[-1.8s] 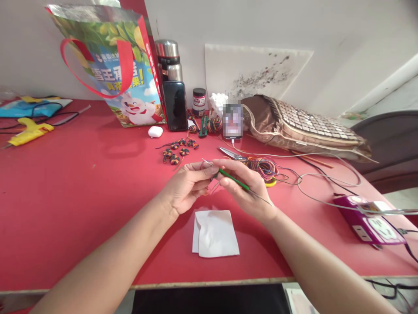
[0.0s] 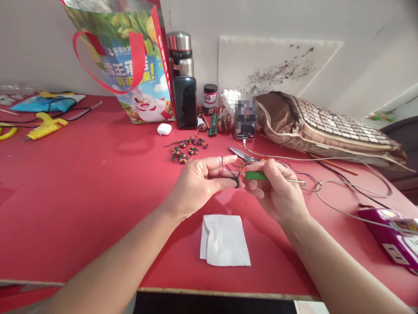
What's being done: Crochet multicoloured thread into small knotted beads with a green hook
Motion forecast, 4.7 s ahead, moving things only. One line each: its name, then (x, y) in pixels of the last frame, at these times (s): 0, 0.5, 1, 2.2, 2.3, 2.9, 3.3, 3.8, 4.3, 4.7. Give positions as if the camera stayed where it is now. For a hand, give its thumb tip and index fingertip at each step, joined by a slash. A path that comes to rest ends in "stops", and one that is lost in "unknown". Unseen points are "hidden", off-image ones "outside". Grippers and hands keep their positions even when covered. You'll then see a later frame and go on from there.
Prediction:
green-handled crochet hook: (261, 176) (263, 181) (261, 181) (269, 172) (271, 171) (275, 176) (273, 185) (274, 185) (265, 187) (251, 194)
multicoloured thread crochet piece: (236, 180) (234, 174) (234, 174) (236, 185) (236, 185) (232, 184) (231, 177) (232, 175) (232, 172) (227, 169)
left hand: (246, 183)/(241, 156) (245, 177)/(232, 148) (246, 177)/(230, 140) (249, 190)/(232, 146) (245, 188)/(229, 147) (235, 183)/(227, 149) (244, 184)/(220, 150) (241, 169)/(223, 148) (238, 172)/(210, 147) (240, 167)/(208, 136)
right hand: (265, 159)/(246, 173) (261, 165)/(241, 171) (249, 168)/(242, 171) (257, 162)/(250, 174) (259, 161)/(253, 173) (255, 167)/(253, 181) (244, 179)/(241, 183) (248, 175)/(242, 179) (244, 183)/(236, 174) (237, 186)/(224, 171)

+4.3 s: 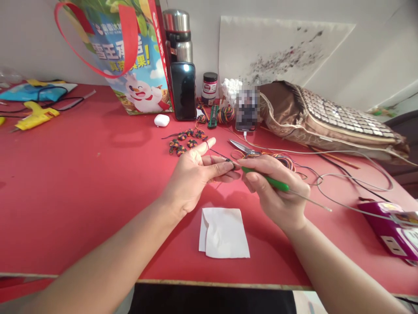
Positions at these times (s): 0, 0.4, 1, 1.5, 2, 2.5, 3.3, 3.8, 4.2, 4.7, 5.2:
green-handled crochet hook: (266, 179) (252, 186) (265, 173) (275, 167) (273, 165) (267, 161) (263, 165) (264, 165) (259, 167) (259, 166) (265, 168)
multicoloured thread crochet piece: (232, 164) (227, 160) (226, 162) (228, 169) (231, 172) (233, 159) (233, 160) (235, 162) (232, 161) stops
left hand: (239, 163)/(209, 139) (240, 158)/(207, 127) (236, 162)/(217, 121) (228, 168)/(227, 133) (239, 169)/(234, 130) (242, 156)/(226, 125) (246, 157)/(222, 119) (246, 160)/(225, 123) (244, 161)/(226, 124) (236, 156)/(226, 126) (242, 159)/(227, 125)
right hand: (245, 175)/(236, 165) (237, 179)/(224, 162) (246, 167)/(235, 165) (256, 162)/(247, 167) (264, 159)/(250, 164) (262, 150)/(250, 150) (252, 156)/(243, 156) (253, 155)/(244, 155) (252, 158)/(244, 157) (249, 158)/(242, 156) (256, 162)/(248, 157)

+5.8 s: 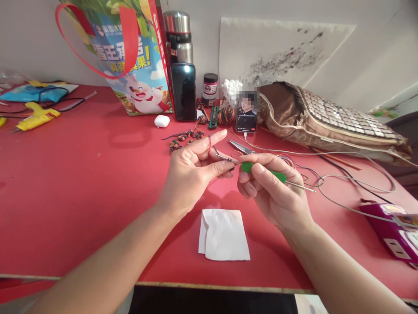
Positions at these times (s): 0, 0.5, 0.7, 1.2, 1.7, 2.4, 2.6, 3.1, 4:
green-handled crochet hook: (264, 172) (262, 175) (253, 179) (258, 178) (269, 175) (280, 176) (285, 178) (274, 174) (265, 168)
multicoloured thread crochet piece: (231, 164) (232, 165) (229, 165) (229, 163) (228, 164) (222, 170) (224, 178) (233, 174) (229, 167)
left hand: (242, 164)/(231, 132) (244, 163)/(221, 126) (244, 164)/(222, 128) (241, 166)/(226, 128) (240, 167)/(225, 129) (237, 173)/(236, 148) (234, 181)/(240, 154) (246, 180)/(243, 150) (238, 177)/(237, 145)
right hand: (255, 165)/(246, 159) (248, 168)/(240, 162) (238, 171)/(232, 164) (247, 173)/(238, 162) (257, 169)/(248, 163) (264, 174)/(252, 168) (272, 174)/(259, 172) (266, 166)/(252, 166) (257, 158)/(246, 159)

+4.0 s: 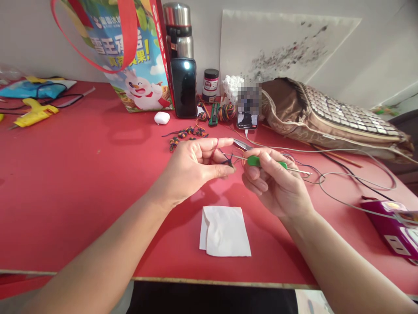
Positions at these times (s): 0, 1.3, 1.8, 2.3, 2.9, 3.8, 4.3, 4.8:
green-handled crochet hook: (267, 164) (259, 187) (257, 183) (264, 178) (272, 177) (278, 167) (273, 163) (271, 162)
multicoloured thread crochet piece: (230, 164) (230, 159) (231, 162) (228, 162) (226, 173) (236, 170) (232, 158) (233, 160)
left hand: (240, 173)/(238, 142) (247, 163)/(230, 140) (246, 160)/(235, 137) (239, 163)/(233, 142) (230, 175)/(240, 166) (244, 174)/(255, 159) (247, 163)/(242, 151) (243, 152)/(244, 149)
right hand: (260, 154)/(248, 156) (240, 179)/(226, 165) (242, 173)/(229, 166) (244, 169)/(235, 168) (249, 170)/(242, 175) (269, 160)/(256, 162) (266, 152)/(253, 152) (264, 153)/(252, 152)

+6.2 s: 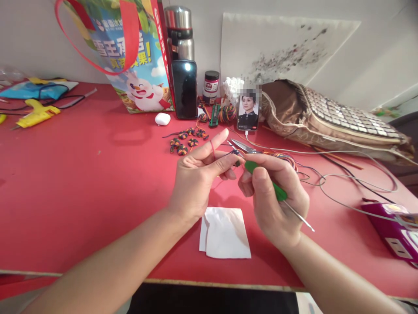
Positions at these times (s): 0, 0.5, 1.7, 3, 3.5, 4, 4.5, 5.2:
green-handled crochet hook: (266, 181) (268, 175) (283, 171) (280, 171) (280, 179) (281, 177) (278, 177) (304, 170)
multicoloured thread crochet piece: (236, 157) (236, 159) (227, 154) (240, 164) (243, 171) (245, 168) (241, 167) (263, 165)
left hand: (247, 156)/(234, 131) (247, 157)/(238, 132) (234, 153)/(233, 128) (252, 168)/(249, 139) (255, 169)/(254, 144) (242, 148)/(254, 146) (249, 161)/(248, 147) (213, 128)/(207, 105)
right hand: (257, 168)/(247, 159) (259, 162)/(248, 158) (269, 164)/(259, 157) (257, 164)/(256, 160) (248, 170)/(246, 163) (250, 169)/(251, 161) (245, 167)/(244, 160) (268, 161)/(272, 153)

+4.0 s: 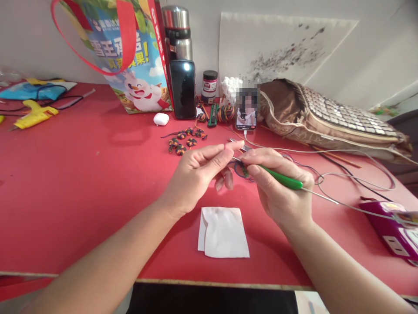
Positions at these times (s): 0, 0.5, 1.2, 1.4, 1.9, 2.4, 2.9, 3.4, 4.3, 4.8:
green-handled crochet hook: (278, 176) (275, 177) (301, 170) (293, 174) (302, 170) (295, 177) (300, 171) (289, 178) (293, 179) (296, 178)
multicoloured thread crochet piece: (242, 168) (239, 167) (260, 165) (251, 169) (258, 166) (252, 173) (258, 167) (245, 172) (249, 171) (252, 170)
left hand: (239, 148)/(251, 146) (246, 161)/(246, 147) (210, 128)/(204, 105) (243, 161)/(246, 120) (242, 154)/(241, 177) (228, 134)/(240, 141) (222, 135)/(211, 176) (232, 154)/(231, 138) (230, 138)/(239, 138) (233, 148)/(232, 158)
right hand: (247, 169)/(248, 161) (243, 167)/(241, 160) (265, 161)/(269, 153) (255, 167)/(257, 159) (264, 160)/(271, 150) (254, 173)/(259, 166) (259, 165)/(263, 157) (249, 173)/(250, 164) (252, 172)/(253, 163) (256, 171)/(261, 161)

